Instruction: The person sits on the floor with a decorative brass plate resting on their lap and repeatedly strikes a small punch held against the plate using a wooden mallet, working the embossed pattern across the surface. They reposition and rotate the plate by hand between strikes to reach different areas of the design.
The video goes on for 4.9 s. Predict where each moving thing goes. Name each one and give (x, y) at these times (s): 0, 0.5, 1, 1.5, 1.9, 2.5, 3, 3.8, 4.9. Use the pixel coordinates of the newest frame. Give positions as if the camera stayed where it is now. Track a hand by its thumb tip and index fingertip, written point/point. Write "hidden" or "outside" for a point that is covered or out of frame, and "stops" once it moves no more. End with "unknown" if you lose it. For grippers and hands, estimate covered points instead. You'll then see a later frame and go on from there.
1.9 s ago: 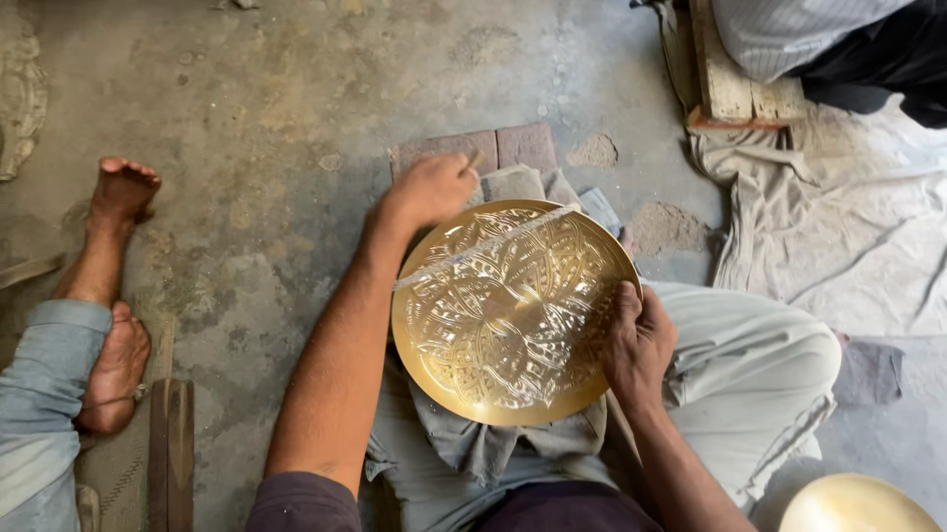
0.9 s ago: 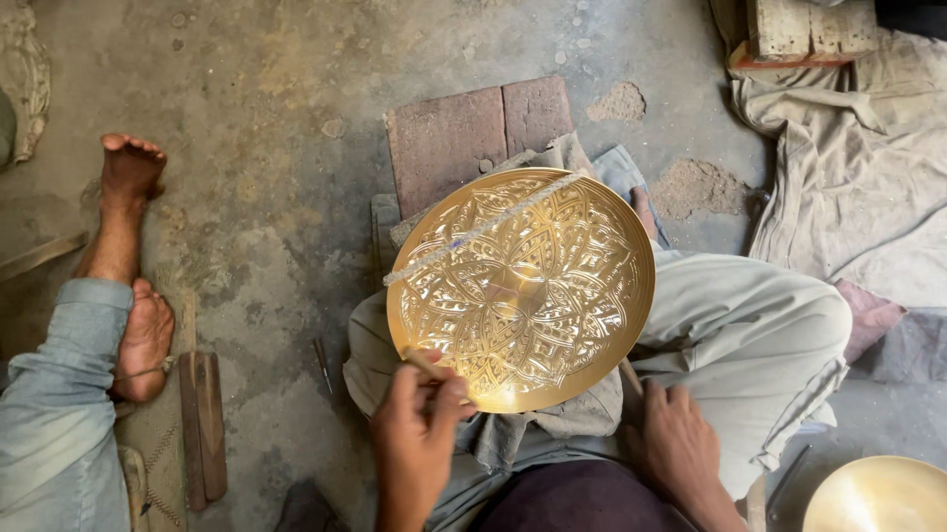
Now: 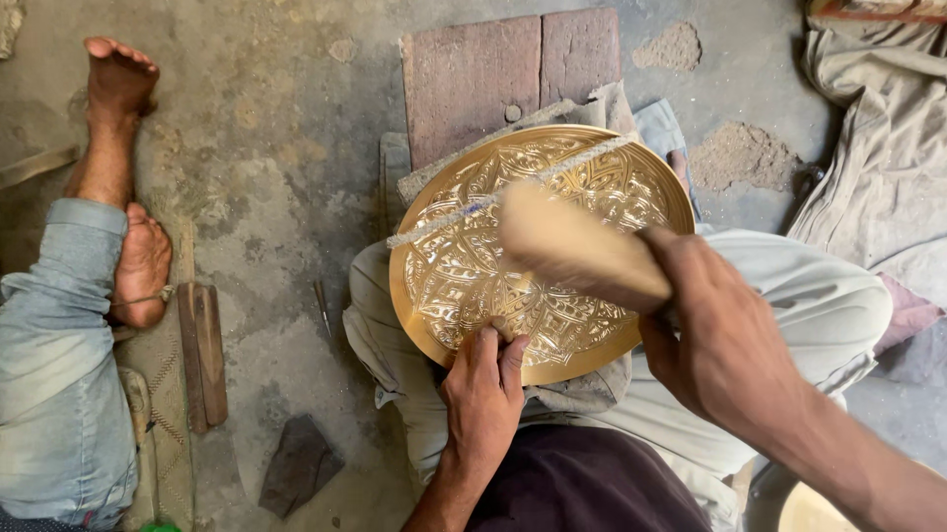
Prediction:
wooden mallet stick: (629, 276) (693, 300) (671, 271) (653, 280) (650, 260) (642, 256) (650, 255) (673, 267) (685, 285)
small engraving punch: (499, 330) (511, 325) (504, 319) (505, 322) (507, 318) (506, 322) (506, 319) (495, 365) (513, 331)
left hand: (525, 340)/(503, 331) (530, 334)/(508, 321) (525, 334)/(504, 326) (527, 335)/(506, 326) (528, 333)/(506, 321) (526, 335)/(506, 329) (526, 334)/(504, 329) (520, 352)/(501, 350) (538, 336)/(514, 333)
right hand: (664, 302)/(645, 237) (675, 303)/(652, 253) (684, 278)/(666, 222) (676, 304)/(650, 240) (695, 280)/(662, 234) (672, 287)/(657, 231) (682, 285)/(673, 229) (626, 285)/(592, 232) (680, 273)/(643, 228)

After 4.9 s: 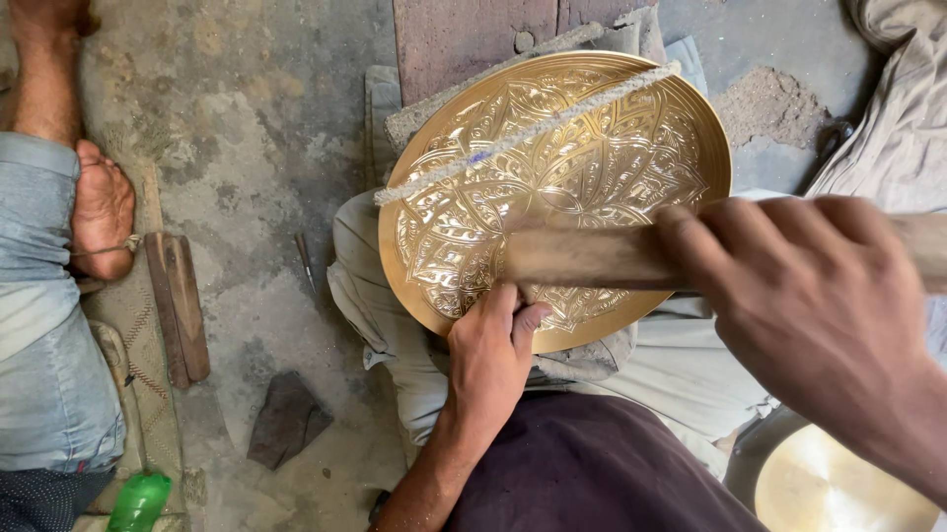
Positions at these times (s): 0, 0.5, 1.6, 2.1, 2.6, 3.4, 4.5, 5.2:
wooden mallet stick: (725, 254) (730, 328) (725, 251) (713, 251) (718, 244) (711, 251) (765, 356) (737, 357)
small engraving punch: (519, 297) (590, 297) (514, 297) (521, 299) (520, 303) (520, 306) (566, 303) (576, 315)
left hand: (546, 303)/(520, 299) (560, 302)/(585, 290) (541, 305)/(520, 310) (547, 303)/(524, 303) (544, 305)/(521, 305) (544, 304)/(522, 291) (567, 331)/(569, 293) (568, 339)/(576, 308)
right hand: (719, 240)/(681, 186) (733, 358)/(752, 294) (738, 267)/(707, 197) (717, 256)/(688, 189) (700, 230)/(656, 194) (699, 245)/(671, 202) (733, 380)/(780, 342) (720, 377)/(748, 327)

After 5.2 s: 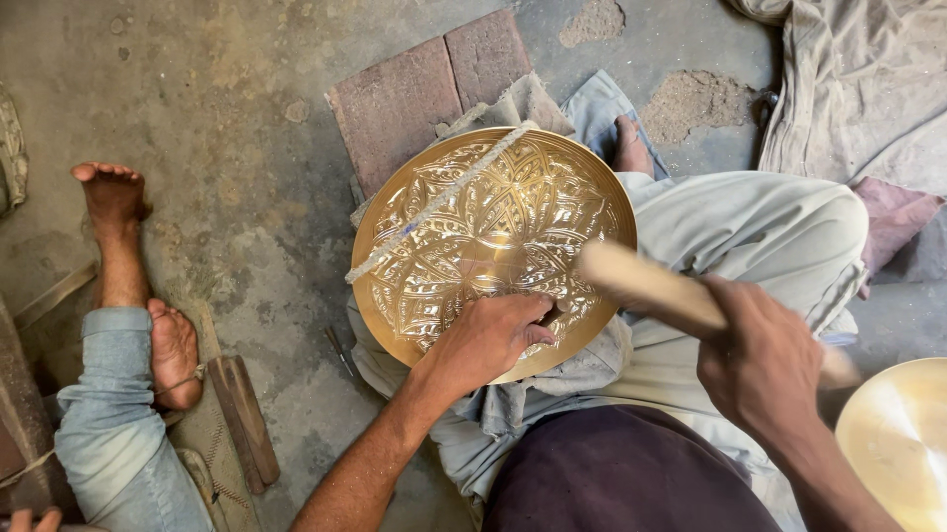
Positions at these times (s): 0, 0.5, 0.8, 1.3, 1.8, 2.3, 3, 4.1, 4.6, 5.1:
wooden mallet stick: (710, 312) (708, 311) (709, 307) (715, 309) (719, 303) (715, 305) (707, 321) (642, 278) (600, 232) (622, 229)
small engraving punch: (552, 313) (547, 311) (554, 310) (550, 309) (549, 309) (547, 311) (528, 308) (508, 309) (468, 320) (468, 319)
left hand: (552, 336)/(550, 308) (546, 333)/(546, 309) (539, 330)/(549, 301) (533, 328)/(545, 300) (532, 331)/(541, 300) (540, 333)/(543, 300) (526, 329)/(524, 301) (517, 320)/(504, 303) (490, 321)/(472, 319) (494, 316)/(474, 321)
right hand: (704, 334)/(709, 282) (704, 330)/(708, 281) (698, 341)/(711, 292) (693, 340)/(708, 297) (693, 337)/(709, 293) (693, 342)/(708, 297) (707, 340)/(716, 296) (668, 296)/(638, 251) (622, 253)/(597, 198) (614, 240)/(583, 207)

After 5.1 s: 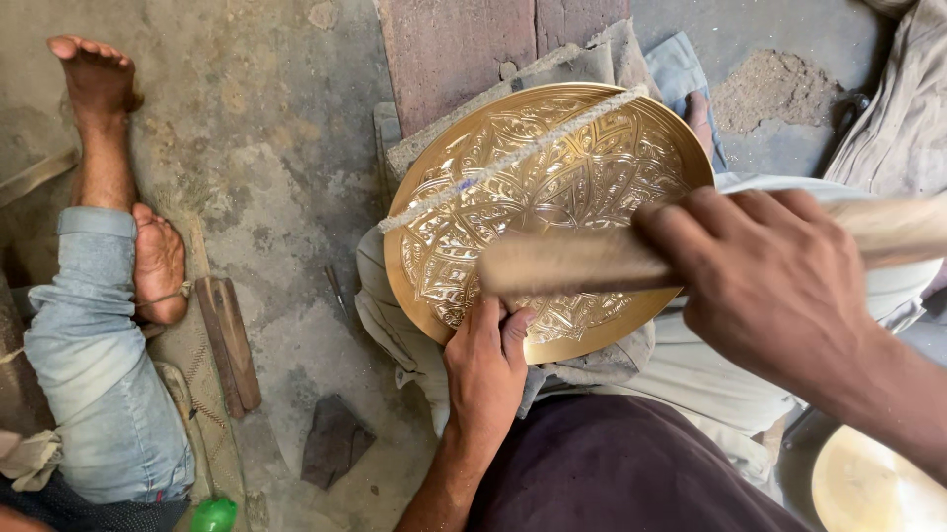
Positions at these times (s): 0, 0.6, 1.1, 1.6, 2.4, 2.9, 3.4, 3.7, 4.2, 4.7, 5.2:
engraved brass plate: (547, 222) (547, 222) (547, 222) (547, 222) (547, 222) (547, 222) (546, 250) (524, 245) stops
wooden mallet stick: (710, 248) (738, 314) (677, 248) (684, 279) (719, 309) (698, 414) (657, 487) (657, 487) (651, 438) (866, 426) (930, 273)
small engraving punch: (502, 307) (548, 293) (506, 302) (493, 325) (455, 348) (361, 303) (362, 301) (350, 355) (411, 379) (644, 286) (635, 269)
left hand: (532, 310)/(507, 310) (554, 317)/(554, 291) (529, 318)/(503, 311) (518, 317)/(496, 307) (482, 331)/(468, 325) (384, 316)/(361, 285) (384, 311)/(373, 303) (362, 354)/(361, 342) (434, 388)/(426, 374) (664, 313)/(644, 276) (661, 293)/(634, 269)
right hand: (689, 255)/(661, 209) (738, 319)/(721, 268) (694, 284)/(698, 211) (674, 274)/(646, 227) (721, 318)/(710, 267) (704, 388)/(721, 358) (660, 292)/(691, 264) (786, 333)/(788, 311) (634, 414)/(669, 389) (815, 396)/(888, 352) (890, 247)/(877, 204)

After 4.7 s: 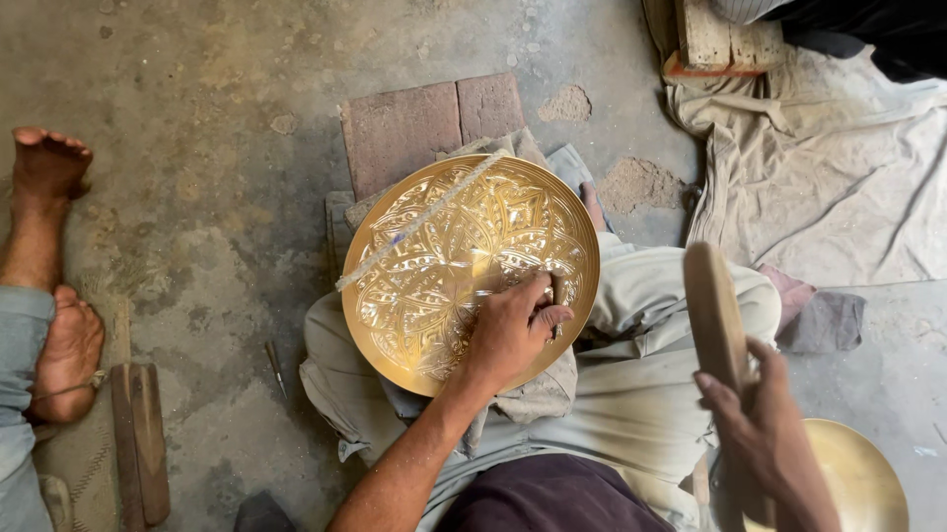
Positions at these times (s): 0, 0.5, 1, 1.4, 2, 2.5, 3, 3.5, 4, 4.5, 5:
wooden mallet stick: (728, 377) (708, 225) (707, 236) (692, 266) (700, 289) (694, 279) (717, 263) (695, 293) (682, 321) (661, 331) (691, 322)
small engraving punch: (558, 291) (550, 279) (553, 284) (550, 286) (551, 293) (553, 296) (553, 297) (548, 300) (543, 307) stops
left hand: (575, 309)/(557, 285) (571, 295)/(549, 280) (572, 304)/(556, 282) (567, 309)/(552, 288) (564, 314)/(545, 297) (561, 321)/(547, 302) (558, 323)/(546, 304) (552, 328)/(536, 310) (548, 331)/(534, 313) (544, 332)/(533, 314) (539, 337)/(528, 320)
right hand: (700, 377)/(742, 339) (706, 240)/(692, 214) (704, 261)/(689, 232) (700, 286)/(702, 256) (697, 301)/(686, 283) (693, 319)/(708, 280) (687, 318)/(725, 295) (684, 333)/(708, 298) (686, 344)/(677, 305) (662, 349)/(659, 319) (659, 363)/(703, 346)

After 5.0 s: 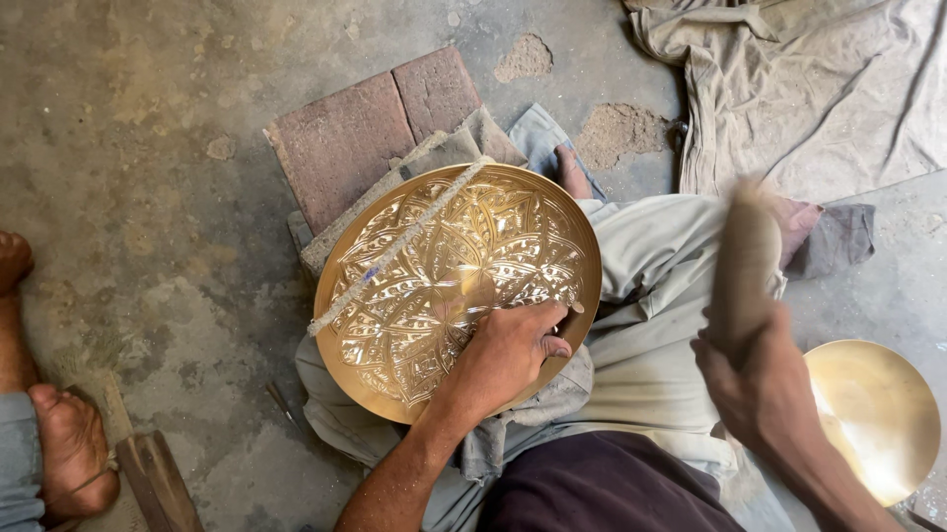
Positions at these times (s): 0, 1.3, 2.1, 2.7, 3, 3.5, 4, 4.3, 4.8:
wooden mallet stick: (740, 303) (735, 342) (730, 374) (754, 375) (755, 386) (742, 392) (715, 379) (710, 353) (719, 353)
small engraving punch: (568, 318) (565, 331) (566, 345) (562, 352) (564, 359) (559, 368) (420, 397) (474, 375) (537, 332)
left hand: (570, 345)/(554, 328) (556, 353)/(551, 337) (543, 355)/(561, 342) (540, 364)/(551, 354) (536, 370)/(550, 364) (537, 378)/(552, 368) (445, 403)/(433, 382) (489, 396)/(474, 379) (543, 347)/(529, 327)
right hand: (703, 342)/(747, 314) (701, 370)/(735, 337) (699, 399)/(738, 358) (702, 401)/(750, 376) (696, 408)/(748, 387) (685, 415)/(738, 397) (686, 394)/(722, 362) (687, 373)/(723, 333) (700, 372)/(734, 332)

